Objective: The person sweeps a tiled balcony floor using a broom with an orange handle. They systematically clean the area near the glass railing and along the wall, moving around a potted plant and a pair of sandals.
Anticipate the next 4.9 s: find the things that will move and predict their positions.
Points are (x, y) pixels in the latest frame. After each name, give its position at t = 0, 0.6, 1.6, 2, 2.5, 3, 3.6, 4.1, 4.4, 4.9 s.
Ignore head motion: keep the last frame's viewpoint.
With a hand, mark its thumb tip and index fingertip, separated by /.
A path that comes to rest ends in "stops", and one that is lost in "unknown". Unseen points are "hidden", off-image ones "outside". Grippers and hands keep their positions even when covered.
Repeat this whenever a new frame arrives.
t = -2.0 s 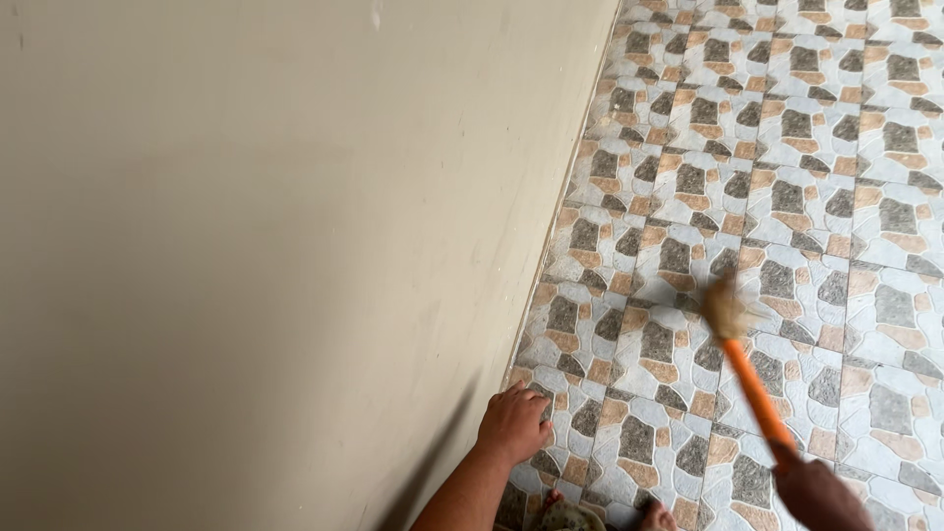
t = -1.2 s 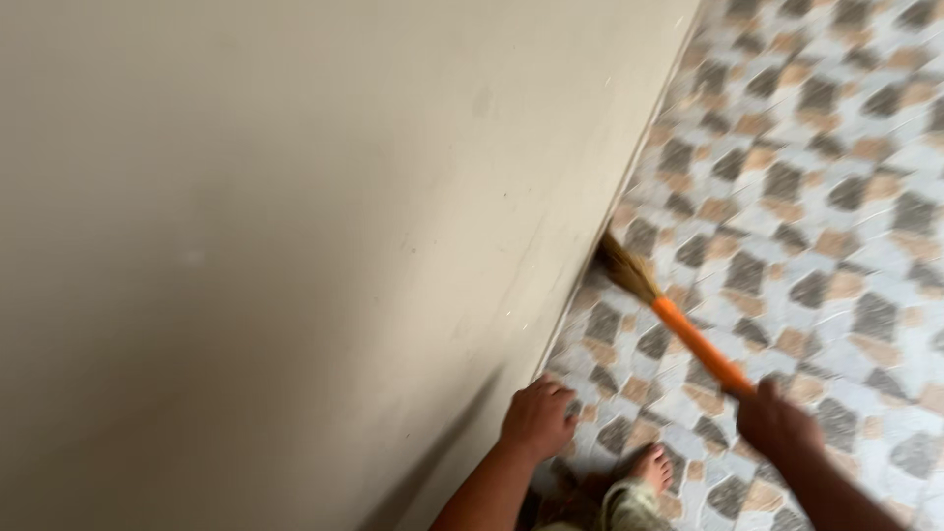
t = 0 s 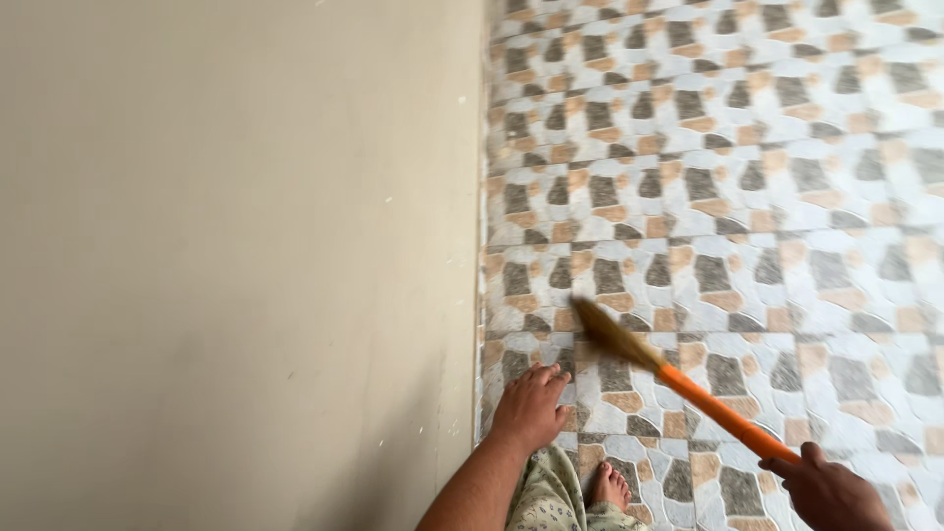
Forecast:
grass broom with orange handle: (677, 381) (796, 486) outside (749, 414) outside (793, 518) outside outside outside outside
left hand: (564, 411)/(563, 374) (559, 417)/(566, 385) (623, 480)/(629, 444) (668, 504)/(678, 468) (724, 518)/(747, 486) (741, 497)/(771, 475) (781, 511)/(815, 493) outside/(896, 508) outside outside
right hand: (782, 488)/(768, 458) (695, 501)/(726, 490) outside outside/(763, 522) outside outside outside outside outside outside

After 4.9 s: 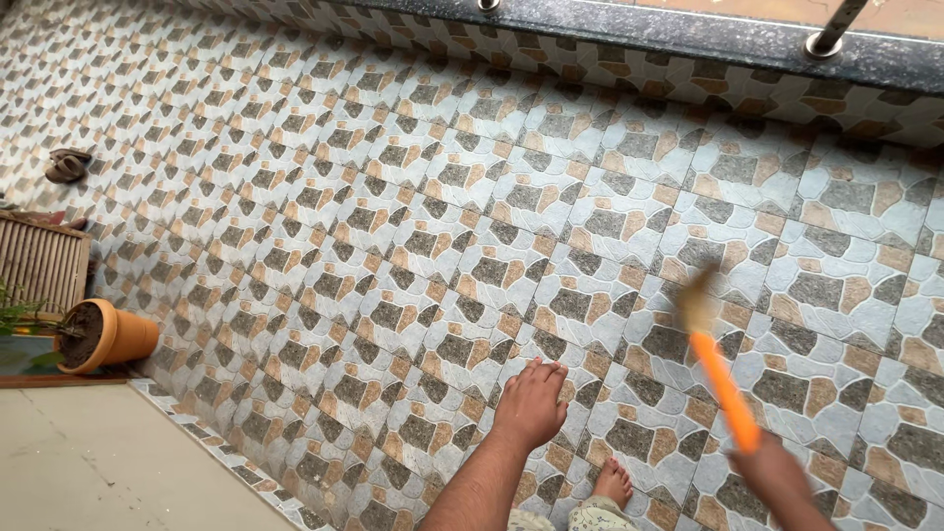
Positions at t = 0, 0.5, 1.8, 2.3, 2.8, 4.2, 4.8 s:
grass broom with orange handle: (706, 354) (717, 349) (871, 427) (607, 317) outside (651, 334) (823, 307)
left hand: (562, 403)/(560, 365) (571, 408)/(574, 373) (571, 383)/(575, 348) (562, 375)/(564, 341) (572, 358)/(575, 325) (562, 326)/(560, 296) (563, 323)/(561, 294)
right hand: (726, 450)/(750, 441) (764, 492)/(781, 474) (842, 485)/(886, 487) (679, 418)/(690, 387) (917, 445)/(924, 460) (701, 409)/(714, 380) (822, 379)/(851, 390)

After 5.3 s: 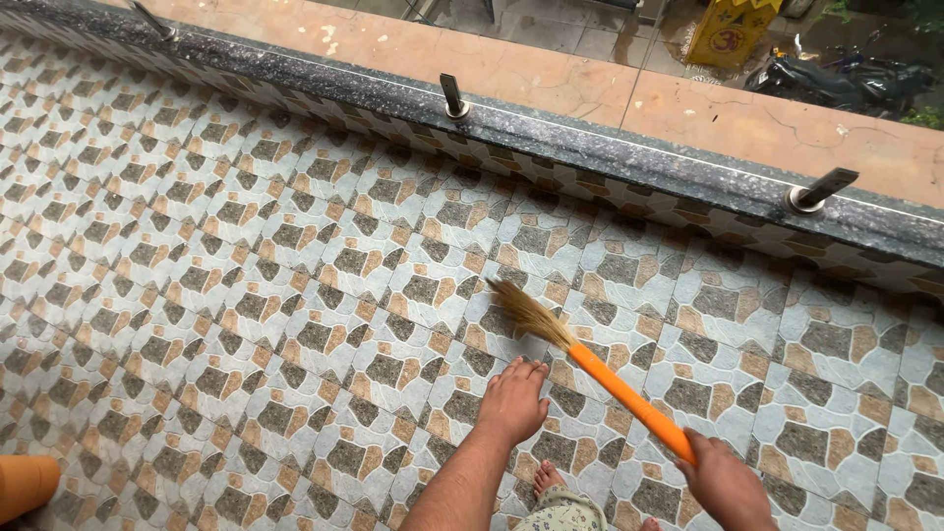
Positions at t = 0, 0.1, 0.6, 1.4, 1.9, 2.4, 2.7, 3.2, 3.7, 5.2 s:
grass broom with orange handle: (588, 360) (619, 355) (729, 351) (544, 287) (537, 234) (522, 232) (516, 283) (487, 350) (437, 409) (538, 278)
left hand: (544, 401)/(541, 365) (545, 403)/(540, 366) (527, 404)/(519, 371) (459, 354)/(451, 329) (443, 368)/(426, 349) (443, 407)/(424, 388) (442, 429)/(425, 406) (413, 471)/(397, 448) (393, 524)/(375, 504) (417, 414)/(398, 398)
right hand: (684, 460)/(697, 432) (706, 462)/(722, 435) (746, 413)/(772, 416) (603, 343)/(605, 321) (573, 269)/(585, 255) (560, 258)/(576, 248) (591, 318)/(606, 310) (569, 385)/(580, 370) (526, 441)/(532, 415) (593, 303)/(584, 276)

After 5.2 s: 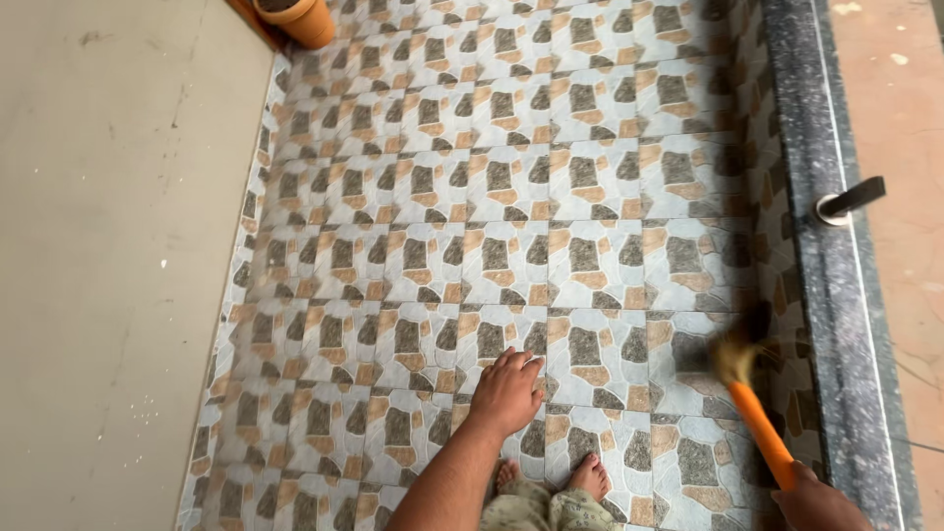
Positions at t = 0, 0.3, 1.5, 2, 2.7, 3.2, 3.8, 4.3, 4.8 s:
grass broom with orange handle: (745, 400) (687, 373) (540, 332) (532, 378) (472, 344) (493, 206) (475, 265) (400, 320) (461, 211)
left hand: (537, 393)/(536, 359) (485, 405)/(483, 371) (394, 452)/(384, 430) (390, 455)/(378, 433) (435, 369)/(404, 345) (459, 349)/(423, 334) (431, 379)/(399, 364) (403, 390)/(362, 373) (370, 419)/(326, 402)
right hand: (767, 488)/(790, 456) (720, 482)/(741, 438) (616, 425)/(610, 384) (612, 406)/(586, 377) (559, 331)/(535, 327) (547, 247)/(535, 222) (538, 271)/(520, 261) (486, 311)/(469, 303) (501, 245)/(496, 233)

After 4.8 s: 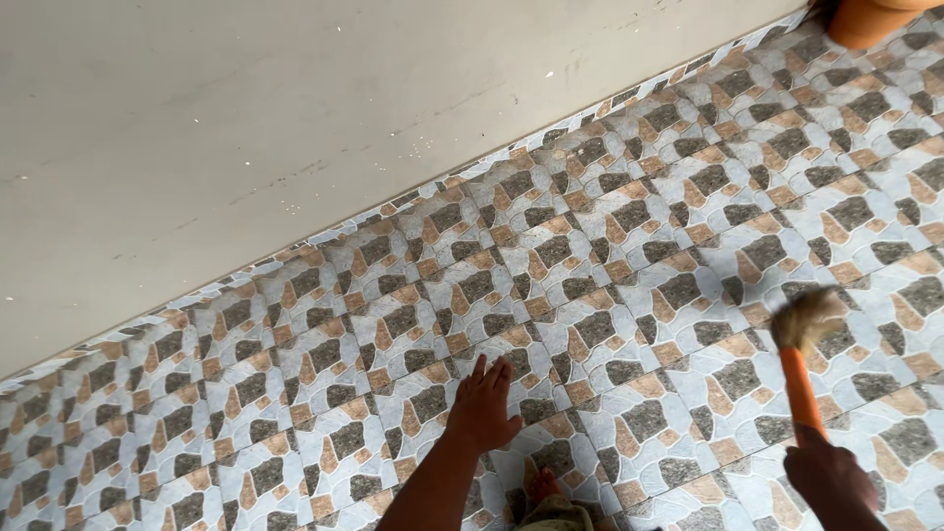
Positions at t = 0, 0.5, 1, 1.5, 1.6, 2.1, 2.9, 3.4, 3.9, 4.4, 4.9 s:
grass broom with orange handle: (795, 369) (585, 365) (741, 295) (548, 345) (587, 342) (567, 318) (565, 318) (413, 359) (564, 298) (411, 354) (555, 280)
left hand: (517, 418)/(506, 362) (519, 413)/(505, 361) (530, 399)/(514, 351) (506, 410)/(487, 362) (489, 410)/(472, 364) (442, 413)/(436, 366) (348, 399)/(338, 356) (334, 388)/(325, 347) (354, 367)/(348, 327) (374, 337)/(371, 297) (334, 335)/(341, 293)
right hand: (788, 448)/(796, 427) (671, 426)/(654, 401) (744, 371)/(748, 349) (627, 392)/(608, 379) (649, 399)/(636, 376) (586, 415)/(590, 392) (567, 394)/(578, 383) (475, 407)/(469, 391) (548, 386)/(570, 354) (495, 383)/(474, 382) (538, 373)/(545, 356)

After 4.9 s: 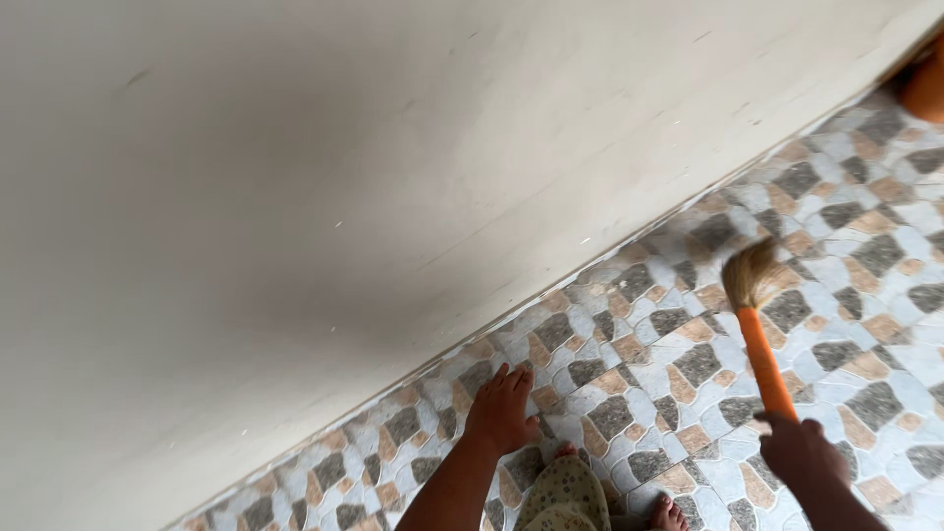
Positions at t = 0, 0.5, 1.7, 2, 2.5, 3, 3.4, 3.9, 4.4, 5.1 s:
grass broom with orange handle: (752, 327) (650, 437) (917, 499) outside outside (866, 450) (762, 444) (779, 393) (914, 409) (865, 364)
left hand: (534, 419)/(528, 370) (544, 433)/(548, 384) (624, 444)/(635, 396) (653, 439)/(670, 392) (665, 437)/(683, 390) (672, 414)/(690, 370) (648, 388)/(662, 344) (642, 378)/(651, 333) (633, 373)/(638, 329) (633, 368)/(638, 321)
right hand: (762, 437)/(757, 415) outside outside outside outside outside outside outside/(828, 508) (884, 524)/(906, 498) (867, 467)/(877, 439)

